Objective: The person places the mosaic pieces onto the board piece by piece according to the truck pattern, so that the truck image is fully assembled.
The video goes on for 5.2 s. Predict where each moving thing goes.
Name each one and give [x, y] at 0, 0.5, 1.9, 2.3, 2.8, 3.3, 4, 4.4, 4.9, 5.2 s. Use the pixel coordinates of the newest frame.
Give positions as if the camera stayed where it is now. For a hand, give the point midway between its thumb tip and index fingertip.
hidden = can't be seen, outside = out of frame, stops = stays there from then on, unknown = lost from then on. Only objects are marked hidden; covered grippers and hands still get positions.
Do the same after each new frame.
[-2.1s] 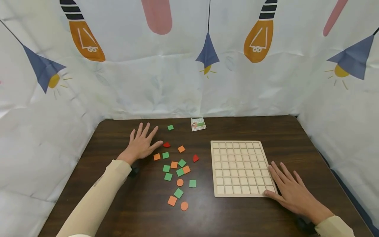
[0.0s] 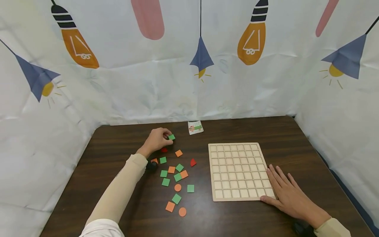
green square tile: [172, 137] [180, 143] [207, 152] [214, 155] [220, 156] [229, 156] [243, 159] [254, 161] [259, 164] [261, 166]
left hand: [165, 139] [174, 145] [201, 155] [209, 157] [214, 158] [224, 158] [239, 162] [250, 163] [254, 166] [256, 167]

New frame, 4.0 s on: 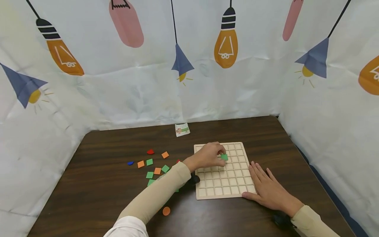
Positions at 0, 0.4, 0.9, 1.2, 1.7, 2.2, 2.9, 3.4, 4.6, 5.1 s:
green square tile: [224, 157] [234, 159] [240, 162] [242, 164] stops
left hand: [220, 160] [231, 162] [236, 164] [238, 165] [240, 167] [240, 167] [226, 161] [210, 159] [160, 168] [158, 168]

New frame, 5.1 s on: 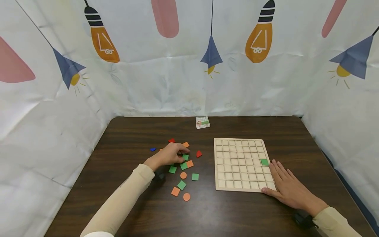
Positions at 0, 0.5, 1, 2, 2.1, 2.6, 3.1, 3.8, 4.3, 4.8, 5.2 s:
green square tile: [185, 157] [186, 156] [188, 154] [198, 153] [200, 153] [209, 154] [219, 156] [238, 158] [252, 161] [260, 167] [265, 169]
left hand: [181, 157] [182, 157] [184, 155] [194, 155] [196, 155] [206, 156] [216, 158] [235, 160] [250, 163] [259, 169] [264, 171]

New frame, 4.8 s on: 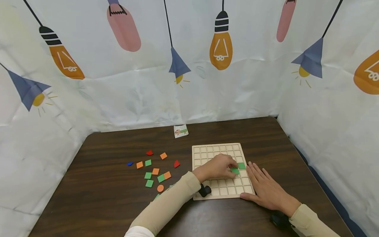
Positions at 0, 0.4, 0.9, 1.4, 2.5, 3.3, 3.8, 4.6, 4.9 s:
green square tile: [235, 171] [240, 173] [243, 173] stops
left hand: [233, 173] [238, 175] [241, 174] [243, 174] [217, 168] [181, 169] [167, 172] [155, 180] [155, 180]

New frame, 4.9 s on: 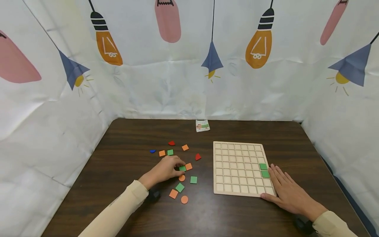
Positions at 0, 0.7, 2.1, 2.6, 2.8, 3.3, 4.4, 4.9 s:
green square tile: [182, 169] [184, 166] [219, 161] [232, 160] [237, 162] [247, 165] [257, 166] [257, 166]
left hand: [179, 171] [181, 168] [217, 162] [230, 162] [236, 163] [246, 166] [256, 167] [254, 168]

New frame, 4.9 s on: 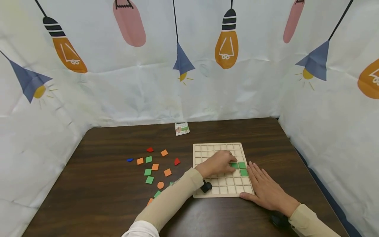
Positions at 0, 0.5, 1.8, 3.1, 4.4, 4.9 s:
green square tile: [172, 184] [172, 184] [172, 184] [172, 185] [180, 177] [189, 174]
left hand: [231, 167] [218, 165] [172, 173] [167, 189] [175, 180] [184, 177]

